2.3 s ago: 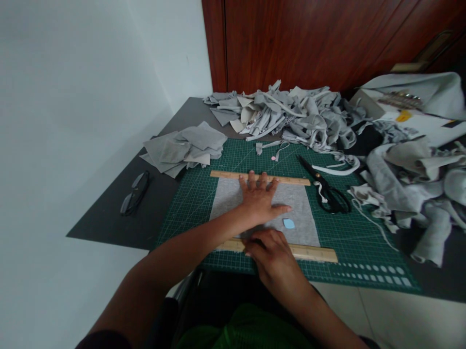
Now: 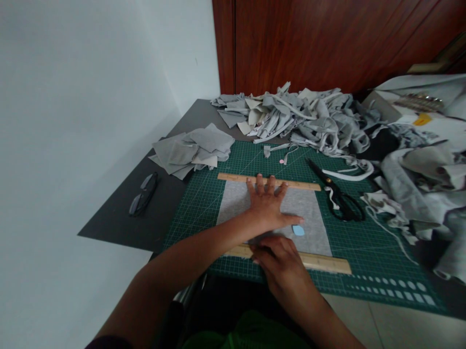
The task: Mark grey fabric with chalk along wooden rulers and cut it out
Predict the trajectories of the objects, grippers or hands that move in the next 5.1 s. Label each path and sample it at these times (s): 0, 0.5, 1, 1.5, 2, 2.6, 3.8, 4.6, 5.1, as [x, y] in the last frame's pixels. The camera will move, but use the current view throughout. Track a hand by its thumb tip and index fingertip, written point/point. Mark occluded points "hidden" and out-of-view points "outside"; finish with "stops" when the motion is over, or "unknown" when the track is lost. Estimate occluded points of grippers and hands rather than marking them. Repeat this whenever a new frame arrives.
light blue tailor's chalk: [298, 231] [298, 231] [298, 231] [298, 231] [298, 231] [298, 231] hidden [316, 200] [290, 182]
right hand: [264, 257]/[252, 259] [262, 257]/[251, 257] [262, 257]/[251, 257] [261, 258]/[251, 257] [260, 257]/[249, 255] [262, 257]/[250, 257] [290, 235]/[280, 224] [313, 201]/[310, 205] [290, 182]/[285, 185]

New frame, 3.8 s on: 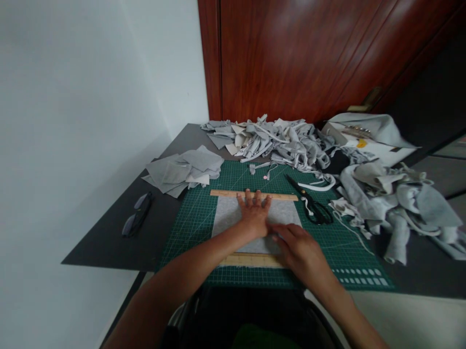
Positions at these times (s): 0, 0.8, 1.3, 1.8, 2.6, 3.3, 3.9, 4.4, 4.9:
light blue tailor's chalk: hidden [294, 208] [274, 195] [273, 198] [273, 196] [267, 198] hidden hidden hidden
left hand: [286, 225]/[269, 197] [288, 228]/[268, 197] [286, 230]/[268, 196] [286, 231]/[268, 197] [264, 195]/[258, 202] [252, 196]/[261, 199] stops
right hand: [277, 241]/[268, 232] [292, 209]/[291, 213] [274, 195]/[270, 198] [273, 197]/[271, 200] [273, 198]/[273, 200] [269, 197]/[262, 196] [268, 202]/[258, 200] [272, 201]/[261, 200] [290, 198]/[283, 203]

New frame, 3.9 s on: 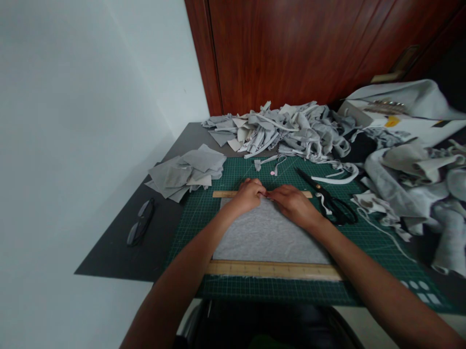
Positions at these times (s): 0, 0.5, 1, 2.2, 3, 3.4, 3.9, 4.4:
light blue tailor's chalk: hidden hidden hidden [273, 197] [270, 198] [267, 204] stops
left hand: [258, 195]/[266, 200] [257, 195]/[266, 200] [257, 195]/[268, 198] [275, 210]/[268, 206] [271, 199]/[266, 206] [269, 196]/[267, 202] [269, 213]/[268, 202] [267, 211]/[268, 206]
right hand: [277, 201]/[264, 199] [281, 200]/[268, 199] [303, 195]/[294, 201] [276, 197]/[270, 196] [288, 201]/[271, 195] [288, 199]/[270, 197] [286, 201]/[269, 197] [276, 194]/[273, 194]

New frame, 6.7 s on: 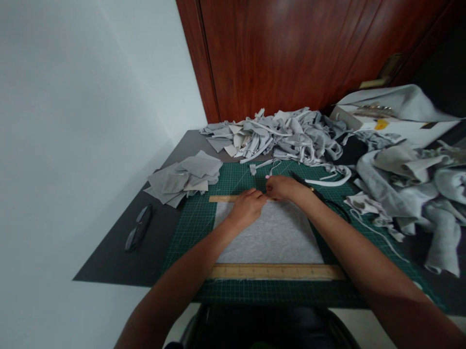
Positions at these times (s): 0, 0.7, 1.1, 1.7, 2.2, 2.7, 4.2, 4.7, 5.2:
left hand: [262, 202]/[265, 202] [256, 203]/[264, 204] [248, 201]/[254, 204] [240, 200]/[247, 203] [239, 201]/[245, 204] [238, 202]/[244, 205] [208, 199]/[210, 201] [218, 187]/[220, 183] [224, 194]/[224, 188]

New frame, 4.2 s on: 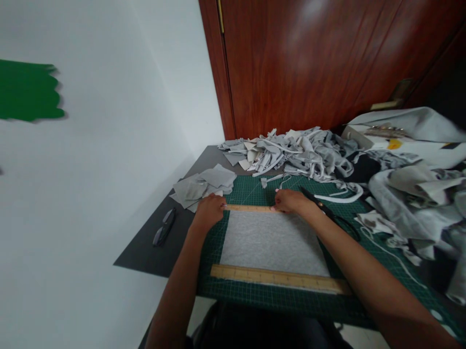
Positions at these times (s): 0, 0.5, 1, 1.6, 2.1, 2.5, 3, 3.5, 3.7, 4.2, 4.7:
rectangular grey fabric piece: [271, 241] [271, 241] [271, 241] [273, 241] [272, 243] [261, 233] [263, 232] [268, 231] [267, 228] [291, 239] [263, 253]
wide wooden ruler: [275, 277] [275, 277] [275, 277] [275, 277] [275, 277] [263, 261] [267, 259] [273, 262] [291, 225] [349, 213] [343, 212]
left hand: [223, 206]/[224, 208] [232, 196]/[234, 192] [237, 202]/[237, 197] [260, 229]/[261, 213] [257, 215]/[261, 211] [246, 208]/[249, 208] [246, 208]/[245, 210] [252, 225]/[252, 223] [263, 237]/[255, 220] [283, 260]/[289, 254] [257, 250]/[245, 257]
right hand: [275, 209]/[278, 210] [274, 208]/[278, 209] [275, 206]/[277, 205] [277, 202]/[278, 199] [291, 205]/[295, 203] [262, 273]/[264, 258] [264, 270]/[269, 258] [268, 274]/[275, 263] [286, 229]/[293, 230] [324, 196]/[325, 192] [268, 252]/[264, 243]

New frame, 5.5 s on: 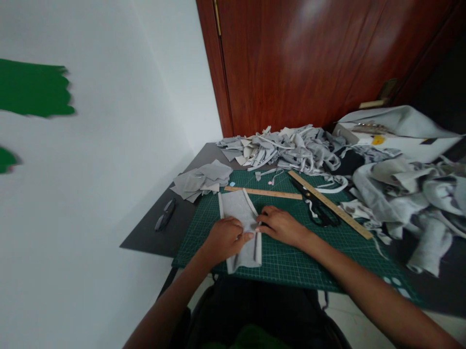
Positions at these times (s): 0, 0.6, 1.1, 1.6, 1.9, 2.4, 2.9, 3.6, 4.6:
rectangular grey fabric piece: [243, 223] [240, 238] [235, 222] [237, 222] [238, 220] stops
black tailor's scissors: [315, 205] [315, 205] [315, 205] [315, 205] [315, 205] [303, 194] [307, 201] [305, 205] [318, 204]
left hand: [252, 236]/[243, 241] [247, 226]/[250, 216] [252, 233]/[251, 234] [253, 247]/[258, 235] [265, 249]/[260, 232] [272, 250]/[271, 239] [255, 242]/[270, 233] [271, 260]/[268, 238] [267, 258]/[266, 258]
right hand: [256, 230]/[259, 225] [252, 244]/[252, 244] [253, 237]/[257, 235] [254, 236]/[260, 234] [265, 241]/[261, 229] [306, 198]/[308, 196] [319, 213]/[317, 205] [315, 222]/[314, 215] [341, 196]/[333, 207]

